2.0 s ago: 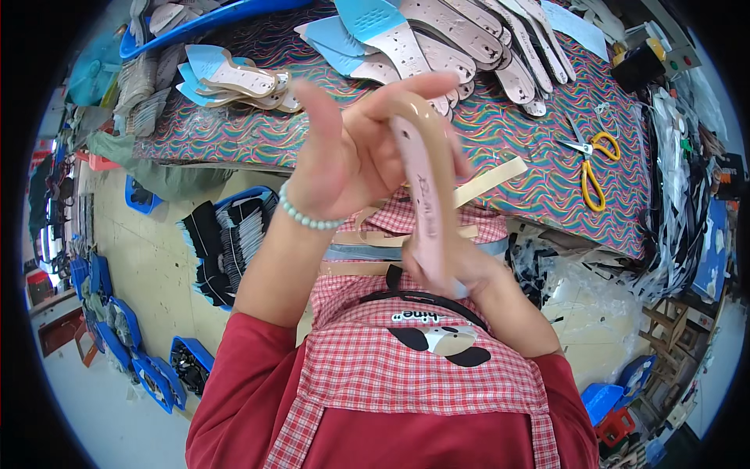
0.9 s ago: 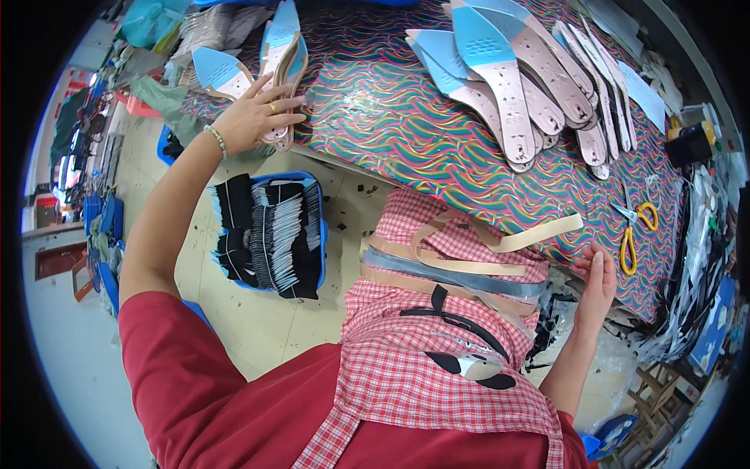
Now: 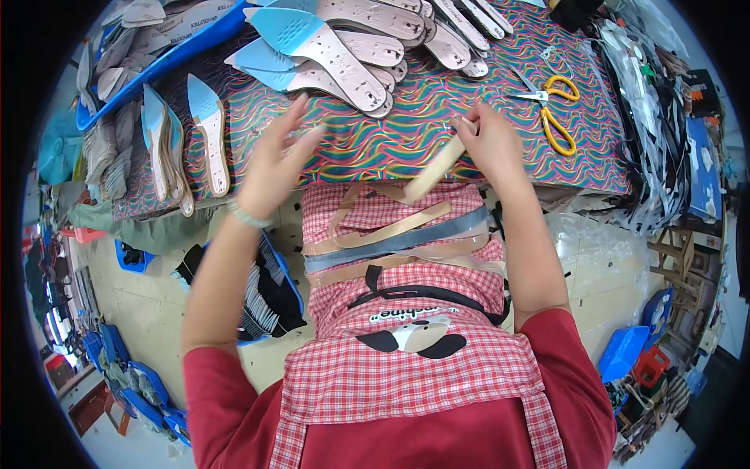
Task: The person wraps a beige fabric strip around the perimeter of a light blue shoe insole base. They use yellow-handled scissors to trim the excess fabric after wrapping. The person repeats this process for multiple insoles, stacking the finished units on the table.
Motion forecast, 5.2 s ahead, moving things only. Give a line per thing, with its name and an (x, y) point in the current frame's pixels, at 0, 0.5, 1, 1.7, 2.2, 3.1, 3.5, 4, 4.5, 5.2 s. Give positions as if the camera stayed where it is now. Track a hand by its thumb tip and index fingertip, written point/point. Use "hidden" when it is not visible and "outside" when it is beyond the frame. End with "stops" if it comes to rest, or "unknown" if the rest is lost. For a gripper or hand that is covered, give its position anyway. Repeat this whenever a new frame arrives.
blue and pink insole: (325, 53) (270, 73) (308, 139) (332, 169) (318, 156) (354, 125) (285, 127) (251, 160) (351, 165) (353, 173)
beige fabric strip: (424, 182) (392, 180) (391, 237) (393, 179) (369, 141) (390, 195) (380, 181) (390, 174) (378, 144) (377, 129)
left hand: (320, 133)/(305, 101) (289, 104)/(276, 56) (314, 150)/(285, 126) (344, 162)/(349, 142) (302, 125)/(347, 94) (373, 134)/(377, 119) (317, 110)/(360, 123) (215, 117)/(249, 128) (344, 180)/(346, 143) (355, 138)/(362, 108)
right hand: (461, 120)/(472, 116) (372, 61)/(367, 42) (392, 188)/(387, 178) (376, 149)/(384, 137) (364, 141)/(357, 166) (383, 120)/(386, 121) (398, 131)/(391, 95) (362, 204)/(369, 159) (401, 166)/(380, 131) (377, 163)/(385, 151)

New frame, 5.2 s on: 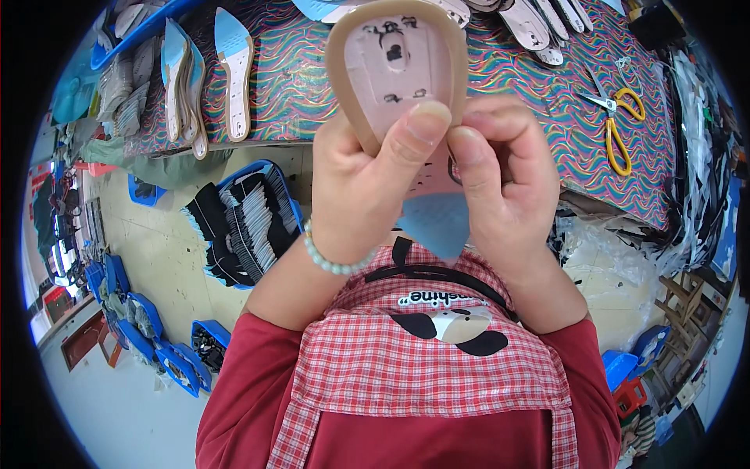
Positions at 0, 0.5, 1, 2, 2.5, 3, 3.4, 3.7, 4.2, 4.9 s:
blue and pink insole: (416, 147) (412, 146) (409, 128) (212, 58) (402, 68) (405, 79) (449, 85) (396, 141) (399, 141) (222, 68)
yellow-handled scissors: (613, 115) (613, 115) (613, 115) (622, 118) (602, 174) (513, 183) (625, 126) stops
beige fabric strip: (456, 100) (443, 150) (458, 163) (338, 91) (471, 84) (479, 88) (353, 68) (353, 68) (353, 68) (571, 255)
left hand: (436, 106)/(440, 69) (409, 60)/(452, 78) (420, 112)/(435, 119) (223, 47)/(285, 12) (414, 67)/(446, 66) (414, 73)/(454, 75) (475, 115)/(486, 100) (279, 25)/outside (313, 183)/(308, 124) (460, 213)/(472, 196)
right hand: (448, 141)/(461, 129) (443, 178)/(468, 168) (469, 178)/(456, 177) (602, 122)/(614, 94) (590, 188)/(607, 155) (483, 205)/(519, 135) (503, 142)/(497, 145) (479, 164)/(476, 165) (541, 151)/(526, 151) (643, 153)/(634, 152)

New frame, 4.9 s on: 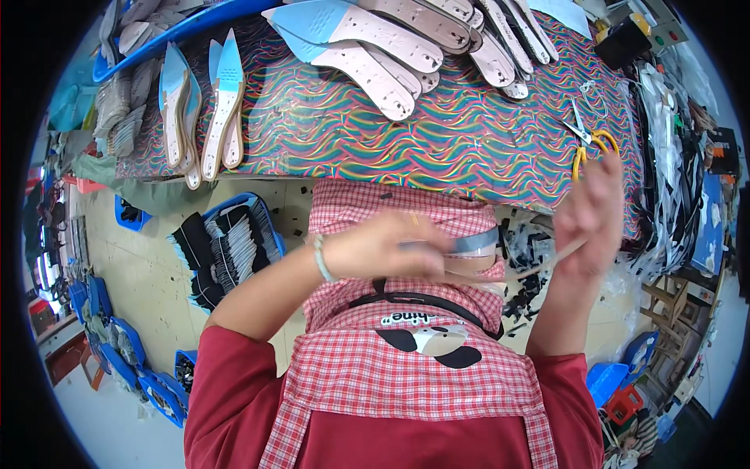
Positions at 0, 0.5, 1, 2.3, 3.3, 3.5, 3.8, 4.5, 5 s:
blue and pink insole: (357, 26) (357, 28) (330, 56) (371, 180) (386, 174) (372, 185) (397, 163) (350, 137) (311, 157)
beige fabric strip: (533, 267) (440, 183) (439, 181) (440, 205) (431, 165) (420, 179) (433, 166) (422, 190) (432, 196)
left hand: (434, 240)/(445, 224) (405, 61)/(428, 29) (277, 74)/(322, 57) (393, 167)/(404, 143) (376, 127)/(425, 111) (360, 135)/(405, 116) (398, 106)/(417, 103) (384, 116)/(422, 144) (288, 96)/(328, 122)
right hand: (594, 171)/(586, 172) (400, 100)/(395, 89) (402, 92)/(396, 82) (441, 168)/(438, 154) (445, 170)/(430, 155) (432, 210)/(426, 207) (422, 194)/(436, 198) (445, 171)/(440, 134) (407, 229)/(421, 185)

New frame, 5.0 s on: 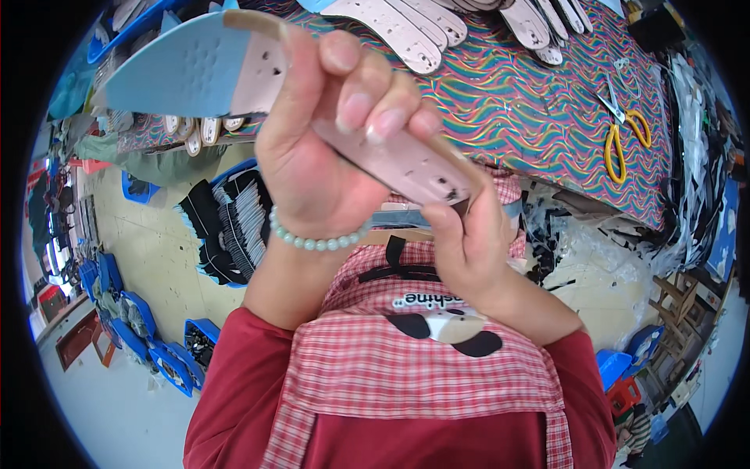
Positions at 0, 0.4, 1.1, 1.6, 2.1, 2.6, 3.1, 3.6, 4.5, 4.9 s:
blue and pink insole: (293, 103) (439, 145) (412, 159) (389, 160) (374, 152) (374, 152) (385, 141) (371, 121) (385, 124) (393, 109)
yellow-handled scissors: (620, 125) (620, 125) (620, 125) (620, 125) (620, 125) (620, 125) (620, 125) (598, 138) (498, 220) (565, 160)
beige fabric strip: (457, 158) (479, 135) (472, 115) (428, 146) (437, 167) (439, 181) (431, 160) (443, 152) (452, 135) (436, 121)
left hand: (274, 41)/(323, 64) (424, 146)/(420, 102) (455, 134)/(453, 93) (406, 93)/(452, 90) (424, 140)/(455, 151) (428, 137)/(441, 148) (412, 152)/(444, 156) (427, 113)/(451, 110) (380, 107)/(431, 105) (418, 99)/(450, 107)
right hand: (424, 197)/(441, 146) (509, 160)/(513, 124) (479, 160)/(487, 145) (449, 195)/(471, 184) (474, 174)/(460, 173) (460, 210)/(460, 219) (438, 191)/(433, 192) (600, 169)/(614, 137) (464, 250)/(493, 156) (552, 170)/(575, 129)

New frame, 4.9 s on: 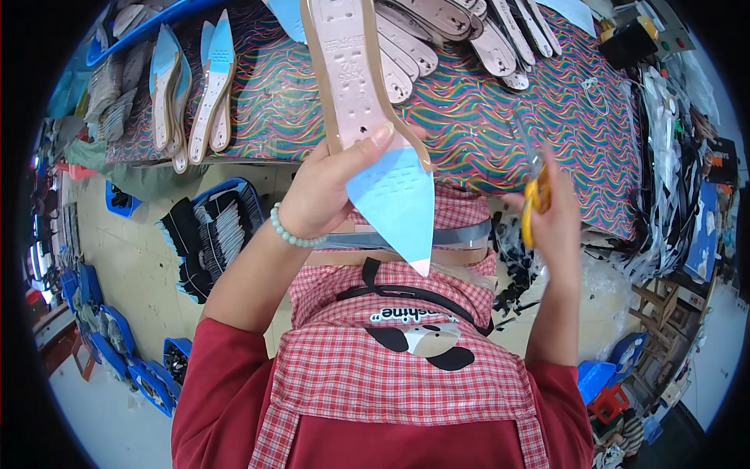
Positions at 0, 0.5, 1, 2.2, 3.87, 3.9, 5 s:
blue and pink insole: (371, 135) (360, 191) (302, 93) hidden (219, 86) stops
yellow-handled scissors: (534, 182) (578, 140) stops
beige fabric strip: (409, 148) (392, 132) (392, 132) hidden hidden hidden hidden
beige fabric strip: hidden hidden (365, 259) (215, 272) (471, 253) (472, 250) (302, 304)
left hand: (391, 129)/(421, 135) (274, 112)/(320, 80) (273, 156)/(252, 112) (231, 279)/(243, 251) (251, 272)/(254, 266) (240, 284)/(242, 278) (111, 116)/(121, 103)
right hand: (520, 193)/(542, 153) (431, 212)/(438, 211) (435, 130)/(430, 123) (253, 274)/(250, 259) (655, 376)/(651, 377) (652, 383)/(649, 383) (449, 281)/(444, 241)

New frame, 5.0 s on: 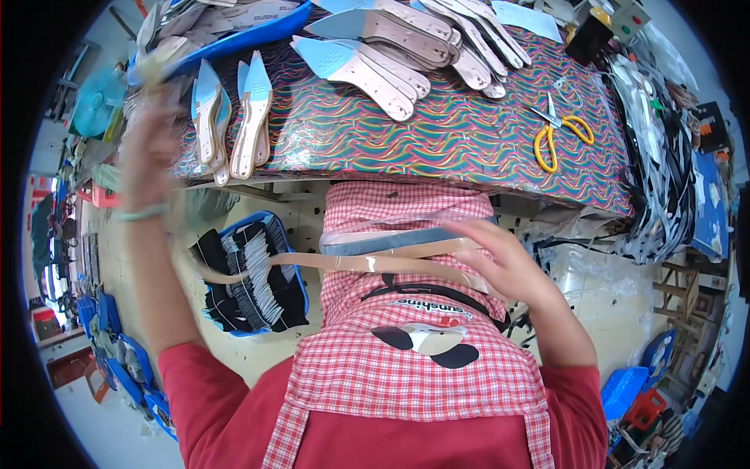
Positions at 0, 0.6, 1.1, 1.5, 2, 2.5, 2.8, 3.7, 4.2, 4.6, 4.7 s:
blue and pink insole: (355, 73) (355, 73) (341, 71) (297, 113) (376, 143) (356, 145) (361, 145) (378, 120) (383, 120) (329, 106) (323, 109)
beige fabric strip: (334, 263) (420, 174) (423, 157) (421, 167) (405, 154) (382, 125) (384, 119) (395, 106) (394, 139) (382, 116) (385, 124)
left hand: (151, 129)/(161, 120) (398, 156)/(396, 147) (405, 115)/(361, 82) (320, 195)/(306, 144) (375, 143)/(377, 131) (374, 143)/(373, 130) (376, 139)/(375, 117) (384, 91)/(396, 91) (407, 135)/(410, 126) (363, 98)/(390, 114) (356, 97)/(385, 114)
right hand: (459, 255)/(450, 224) (440, 118)/(421, 117) (417, 81)/(413, 76) (410, 95)/(406, 86) (413, 154)/(411, 145) (395, 133)/(400, 127) (397, 141)/(402, 130) (408, 153)/(418, 157) (410, 120)/(414, 120) (419, 147)/(411, 117) (419, 156)/(409, 126)

